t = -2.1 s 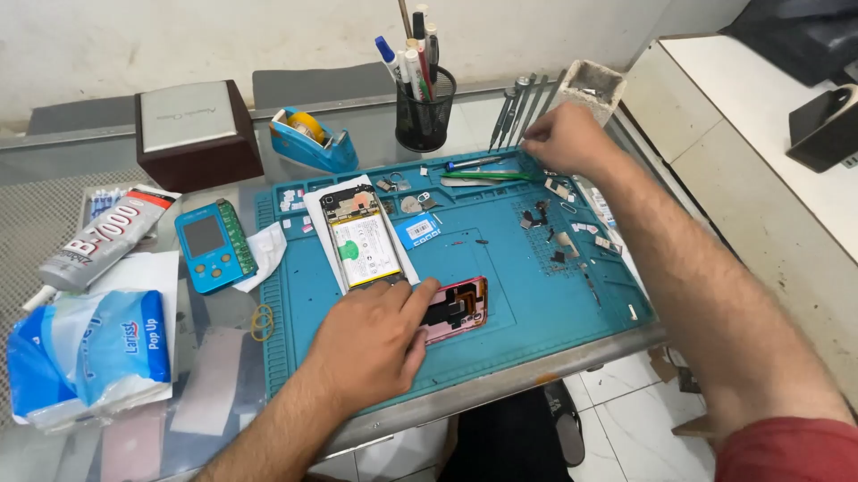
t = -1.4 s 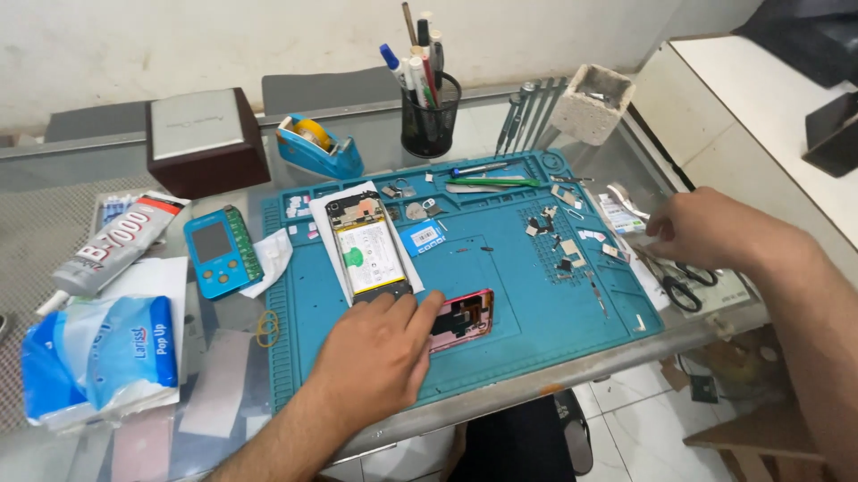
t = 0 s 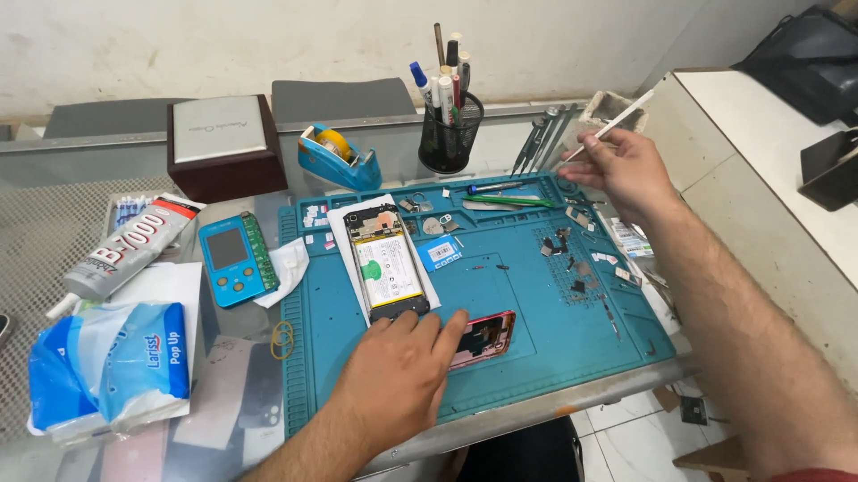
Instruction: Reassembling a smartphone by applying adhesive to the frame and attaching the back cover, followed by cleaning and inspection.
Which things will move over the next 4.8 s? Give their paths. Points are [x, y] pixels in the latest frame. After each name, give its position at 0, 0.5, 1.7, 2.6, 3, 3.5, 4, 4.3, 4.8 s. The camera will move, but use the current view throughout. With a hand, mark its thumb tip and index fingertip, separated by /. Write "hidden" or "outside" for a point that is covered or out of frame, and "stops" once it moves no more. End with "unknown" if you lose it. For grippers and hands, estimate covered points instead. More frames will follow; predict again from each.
thin metal pry tool: [610, 126] [586, 135] [574, 137] [643, 226] [560, 374] [554, 367] [551, 368] [553, 363] [552, 356]
left hand: [444, 374]/[462, 315] [443, 372]/[461, 315] [443, 370]/[459, 316] [449, 366]/[458, 315] [450, 349]/[447, 321] [461, 352]/[445, 325] stops
right hand: [585, 138]/[575, 138] [563, 152]/[556, 155] [549, 155]/[553, 157] [593, 241]/[584, 237] [510, 381]/[507, 371] [510, 367]/[506, 360] [507, 366]/[505, 358] [508, 363]/[505, 359] [510, 357]/[507, 357]

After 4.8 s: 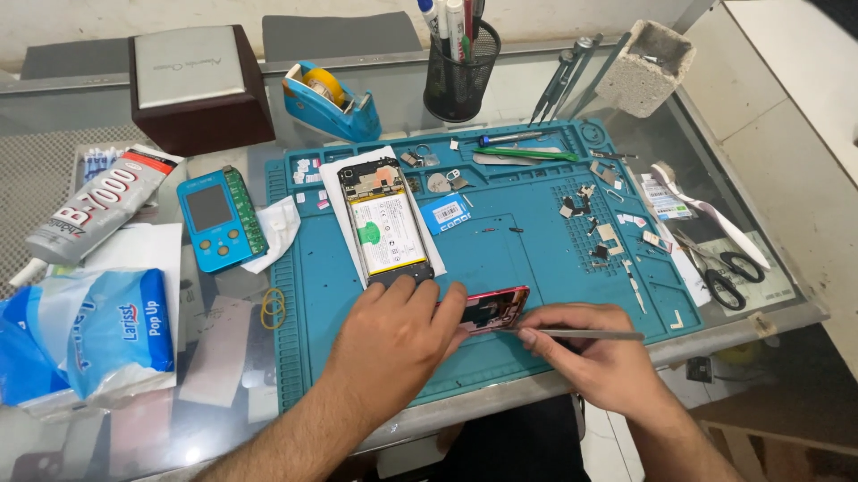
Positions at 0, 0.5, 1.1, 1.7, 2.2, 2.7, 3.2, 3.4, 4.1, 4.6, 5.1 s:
thin metal pry tool: [570, 333] [571, 337] [550, 350] [545, 348] [545, 362] [545, 365] [531, 370] [531, 369] [528, 364] [525, 372] [527, 371]
left hand: [469, 328]/[452, 298] [468, 326]/[454, 292] [464, 326]/[458, 288] [464, 328]/[457, 287] [457, 329]/[458, 286] [447, 338]/[461, 281] stops
right hand: [522, 333]/[519, 332] [522, 334]/[519, 338] [497, 345]/[494, 336] [496, 344]/[491, 337] [493, 355]/[491, 342] [493, 356]/[491, 344] [478, 362]/[476, 349] stops

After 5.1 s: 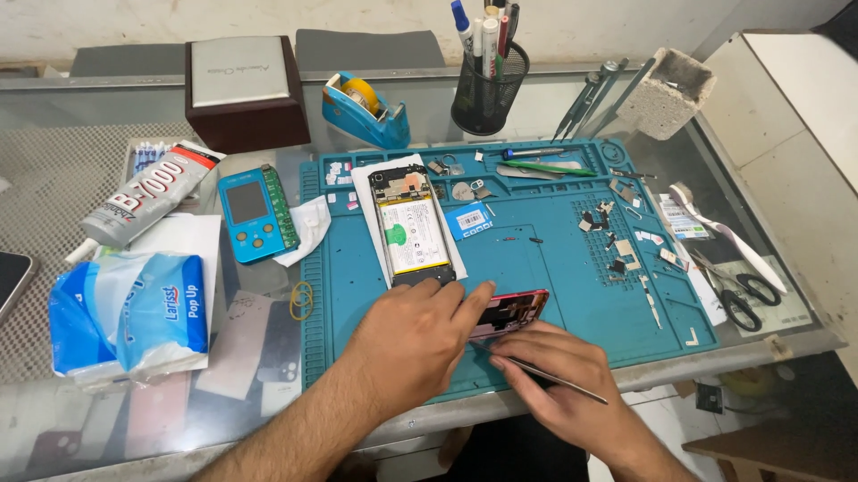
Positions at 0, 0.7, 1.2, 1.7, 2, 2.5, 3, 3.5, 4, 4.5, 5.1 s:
thin metal pry tool: [546, 375] [552, 379] [561, 378] [562, 377] [568, 373] [559, 373] [557, 372] [585, 370] stops
right hand: [493, 365]/[490, 351] [500, 364]/[496, 352] [513, 359]/[510, 352] [513, 356]/[511, 352] [516, 355]/[513, 349] [509, 356]/[506, 347] [506, 359]/[506, 349] [535, 350]/[532, 346] stops

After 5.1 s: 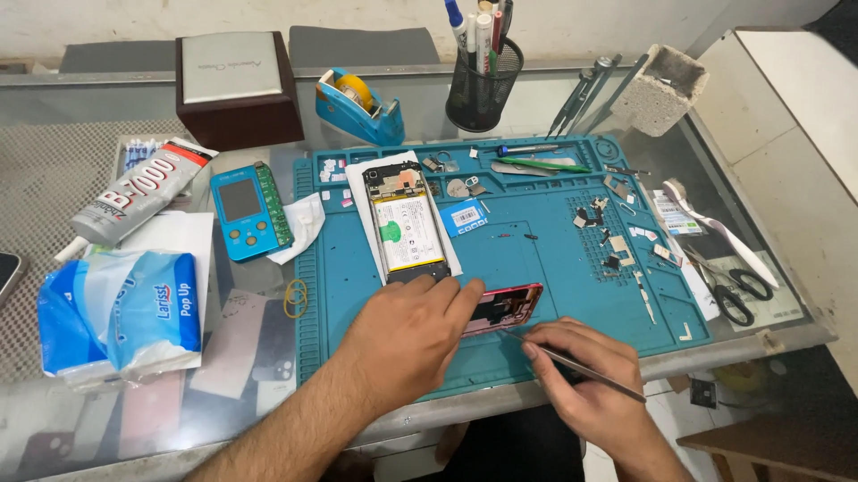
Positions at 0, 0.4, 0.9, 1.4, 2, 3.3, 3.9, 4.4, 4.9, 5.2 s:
red phone back cover: [489, 311] [490, 309] [461, 246] [411, 214] [325, 180] [281, 169] [352, 192] [378, 209] [424, 309] [437, 306]
smartphone body with battery: [406, 226] [406, 226] [406, 226] [406, 226] [406, 226] [429, 256] [452, 317] [464, 324] [496, 345] [496, 345]
thin metal pry tool: [578, 367] [540, 370] [718, 326] [575, 151] [594, 160] stops
white paper pouch: [404, 226] [404, 226] [404, 226] [404, 226] [404, 226] [432, 273] [452, 321] [452, 328] [460, 336] [460, 336]
left hand: [456, 331]/[475, 285] [452, 333]/[475, 284] [447, 269]/[431, 221] [390, 241]/[383, 188] [334, 199]/[315, 153] [275, 186]/[263, 139] [365, 210]/[345, 152] [392, 247]/[406, 190] [409, 299]/[450, 330] [398, 254]/[453, 332]
right hand: [527, 348]/[525, 342] [490, 356]/[486, 347] [648, 277]/[655, 262] [581, 162]/[589, 161] [474, 188]/[440, 165] [470, 269]/[431, 194] [469, 345]/[442, 258] [478, 354]/[461, 270] [494, 307]/[499, 234] [503, 317]/[498, 238]

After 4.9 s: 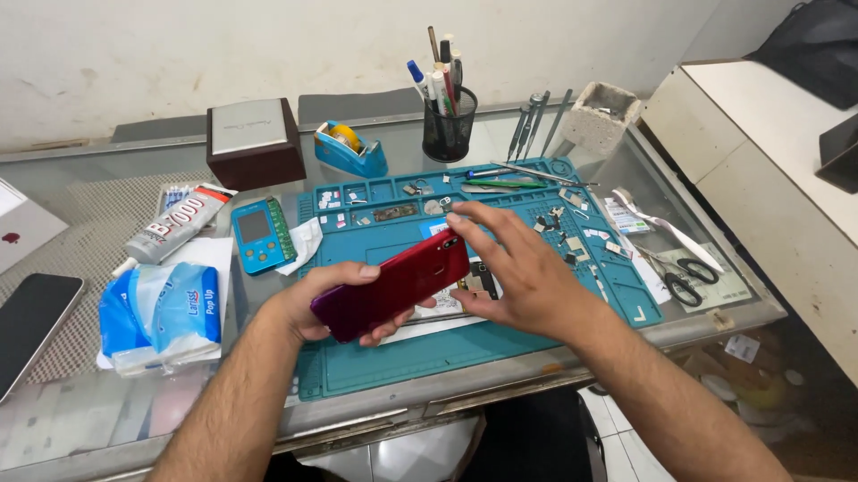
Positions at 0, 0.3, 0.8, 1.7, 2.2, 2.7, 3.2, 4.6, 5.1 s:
red phone back cover: [393, 285] [404, 284] [442, 270] [438, 278] [437, 281] [437, 283] [436, 282] [442, 288] [437, 278]
smartphone body with battery: [456, 292] [456, 292] [456, 292] [456, 292] [456, 292] [456, 292] [456, 292] [438, 293] [434, 283]
left hand: [375, 271]/[418, 306] [368, 241]/[423, 310] [416, 310]/[405, 240] [425, 314]/[409, 261] [423, 314]/[403, 265] [422, 315]/[403, 265] [422, 315]/[403, 266] [420, 332]/[404, 260] [429, 336]/[400, 281]
right hand: [457, 288]/[443, 219] [462, 293]/[443, 223] [488, 299]/[472, 229] [490, 313]/[486, 301] [500, 311]/[484, 309] [498, 315]/[481, 311] [497, 315]/[479, 313] [517, 305]/[506, 294] [474, 328]/[470, 322]

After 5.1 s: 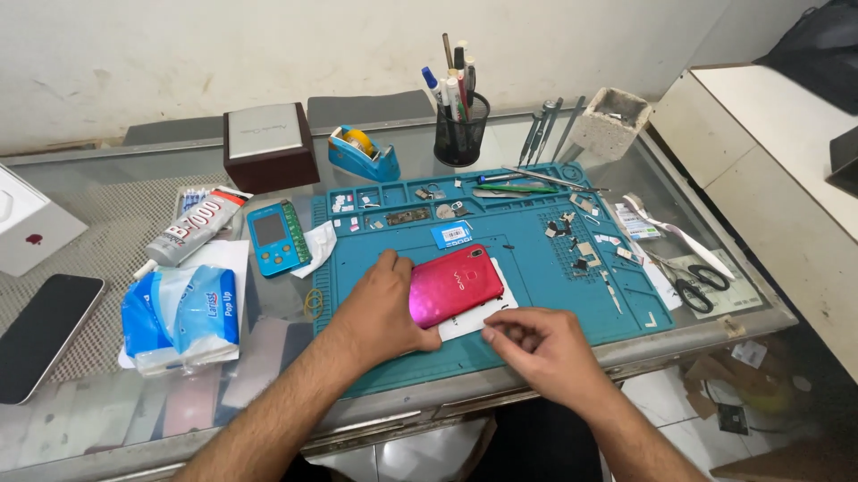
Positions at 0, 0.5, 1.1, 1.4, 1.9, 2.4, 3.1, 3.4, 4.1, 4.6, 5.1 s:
red phone back cover: [449, 285] [450, 231] [432, 236] [419, 231] [431, 235] [429, 237] [430, 240] [429, 242] [426, 237] [393, 214] [394, 214]
smartphone body with battery: [449, 291] [450, 235] [431, 239] [413, 234] [420, 237] [423, 239] [427, 241] [427, 244] [424, 240] [391, 217] [393, 218]
left hand: [441, 342]/[412, 287] [467, 278]/[410, 240] [389, 200]/[447, 204] [382, 211]/[437, 208] [410, 219]/[420, 207] [424, 228]/[418, 212] [424, 232]/[416, 217] [430, 241]/[420, 218] [425, 237]/[409, 211] [392, 209]/[381, 208] [410, 220]/[379, 207]
right hand: [485, 336]/[481, 329] [488, 221]/[463, 225] [431, 203]/[419, 202] [405, 248]/[429, 197] [420, 266]/[434, 191] [426, 267]/[426, 191] [425, 266]/[423, 193] [426, 270]/[419, 199] [427, 257]/[417, 209] [423, 251]/[412, 222] [423, 244]/[414, 219]

